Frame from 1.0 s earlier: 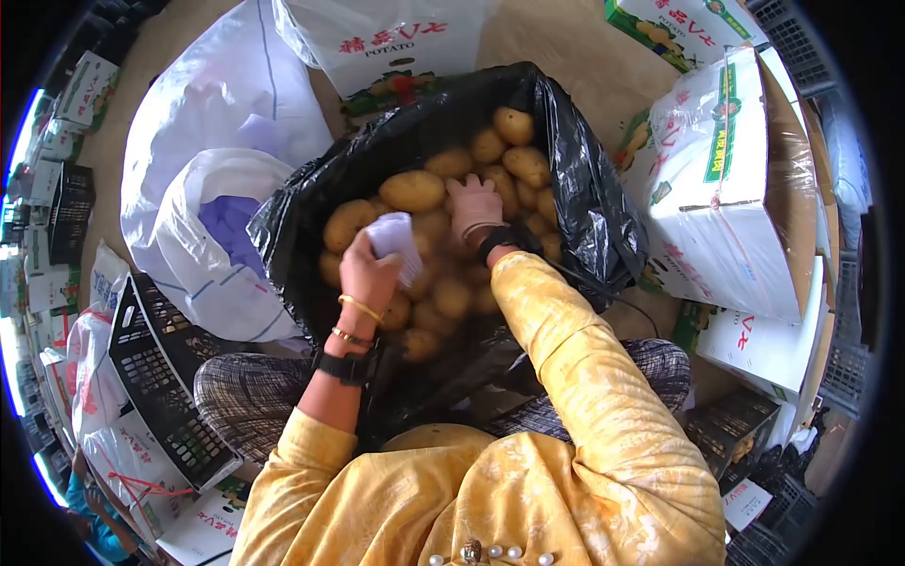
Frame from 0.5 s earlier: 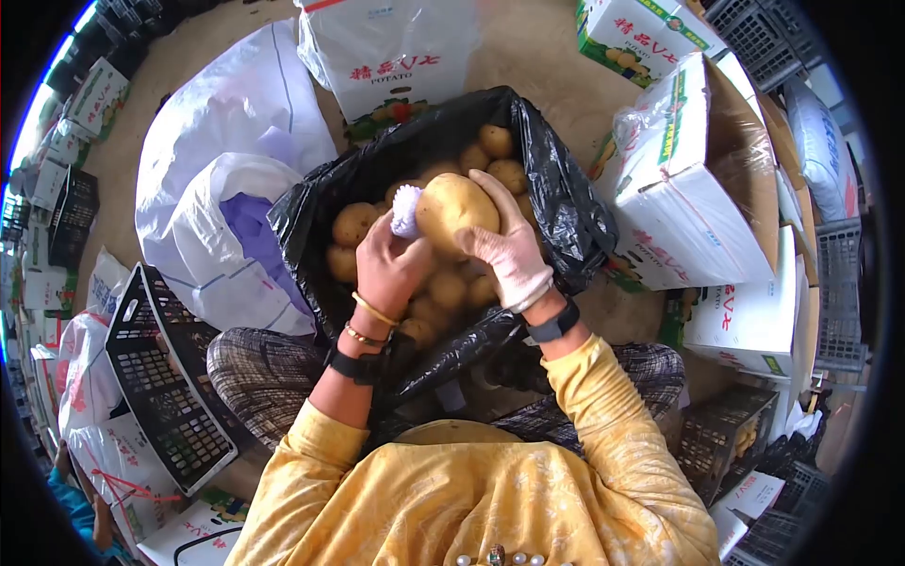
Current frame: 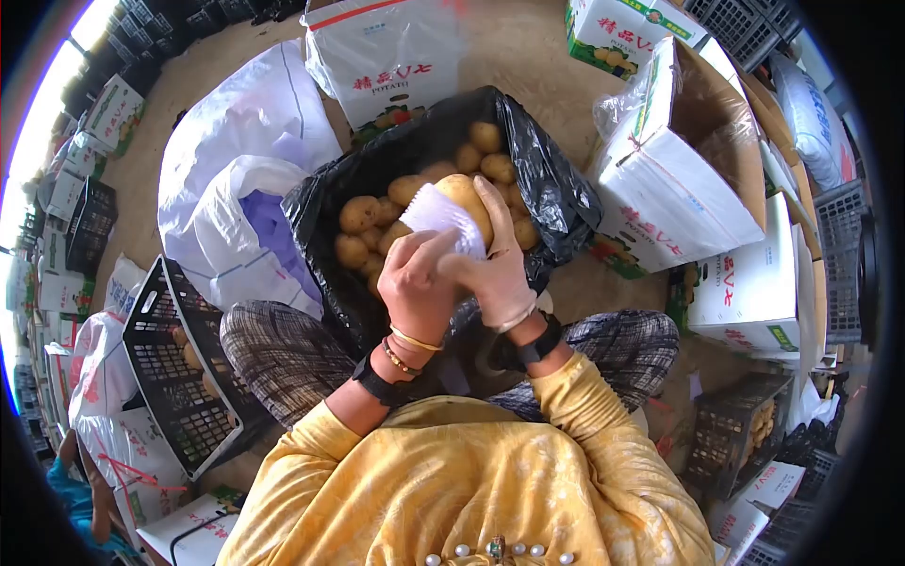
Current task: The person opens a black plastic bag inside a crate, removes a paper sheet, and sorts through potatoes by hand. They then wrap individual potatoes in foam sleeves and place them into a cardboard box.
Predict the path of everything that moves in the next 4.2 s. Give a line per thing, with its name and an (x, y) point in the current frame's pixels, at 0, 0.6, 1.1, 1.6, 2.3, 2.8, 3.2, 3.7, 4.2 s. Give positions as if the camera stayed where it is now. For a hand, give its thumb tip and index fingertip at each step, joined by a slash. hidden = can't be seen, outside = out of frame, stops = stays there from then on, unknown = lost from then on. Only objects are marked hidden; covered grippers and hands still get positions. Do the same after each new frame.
large yellow potato: (462, 211) (458, 260) (742, 109) hidden hidden hidden hidden hidden hidden
lavender foam net sleeve: (443, 222) (462, 258) (745, 104) hidden hidden hidden hidden hidden hidden
large yellow potato with dark spots: hidden hidden hidden hidden (445, 173) (458, 216) (464, 212) (487, 247) (679, 115)
lavender foam net sleeve: hidden hidden (492, 240) (461, 218) (399, 178) (405, 219) (451, 220) (504, 253) (684, 117)
left hand: (441, 250)/(443, 228) (415, 222)/(438, 219) (452, 205)/(450, 203) (475, 252)/(468, 249) (397, 182)/(389, 184) (409, 225)/(411, 213) (450, 250)/(454, 237) (492, 224)/(498, 225) (418, 221)/(414, 209)
right hand: (445, 256)/(483, 181) (508, 250)/(482, 208) (720, 133)/(673, 111) (464, 212)/(463, 211) (468, 166)/(448, 160) (455, 258)/(482, 187) (454, 254)/(481, 189) (557, 244)/(515, 194) (586, 129)/(573, 122)

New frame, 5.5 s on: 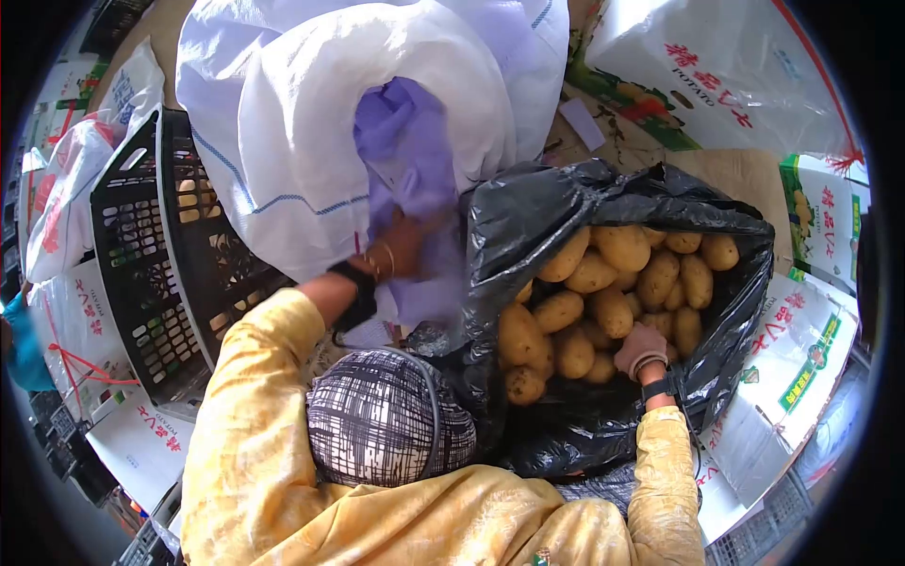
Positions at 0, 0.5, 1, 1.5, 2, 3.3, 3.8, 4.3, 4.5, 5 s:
bunch of lavender foam sleeves: hidden (414, 180) (639, 296) (574, 330) (574, 330) (574, 330) hidden hidden hidden hidden
bunch of lavender foam sleeves: hidden hidden hidden hidden (395, 227) (710, 527) (668, 539) stops
large oval yellow potato: hidden hidden hidden hidden hidden (744, 484) (771, 535) (659, 550) (634, 533) (644, 543)
lavender foam net sleeve: hidden hidden hidden hidden hidden hidden hidden (650, 509) (608, 512) (621, 517)
left hand: (437, 253)/(452, 212) (388, 187)/(381, 156) (685, 430)/(715, 369) (555, 231)/(528, 210) (378, 235)/(356, 184) (685, 460)/(761, 426) (642, 389)/(697, 328) (661, 514)/(660, 497) (601, 520)/(628, 497) (602, 524)/(619, 517)
right hand: (626, 351)/(631, 340) (625, 350)/(629, 342) (626, 342)/(628, 332) (622, 344)/(625, 330) (613, 341)/(622, 326) (744, 504)/(757, 476) (753, 554)/(775, 526) (634, 562)/(683, 537) (608, 543)/(659, 527) outside/(664, 524)

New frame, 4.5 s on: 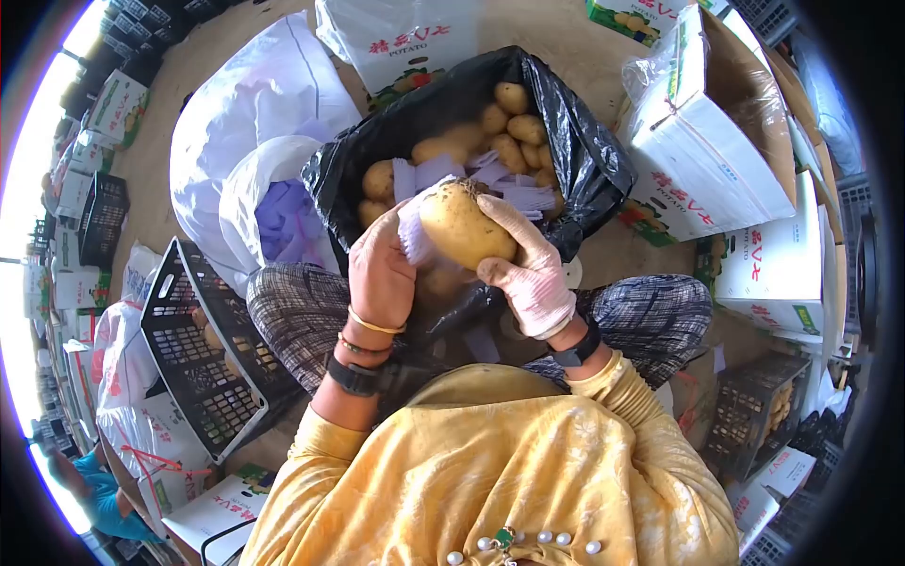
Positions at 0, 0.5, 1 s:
large oval yellow potato: (467, 226) (464, 216) (468, 268)
lavender foam net sleeve: (416, 226) (423, 218) (465, 268)
left hand: (403, 229)/(413, 203) (417, 236)/(416, 217) (423, 228)/(434, 224)
right hand: (480, 268)/(484, 203) (453, 278)/(477, 194) (516, 283)/(491, 231)

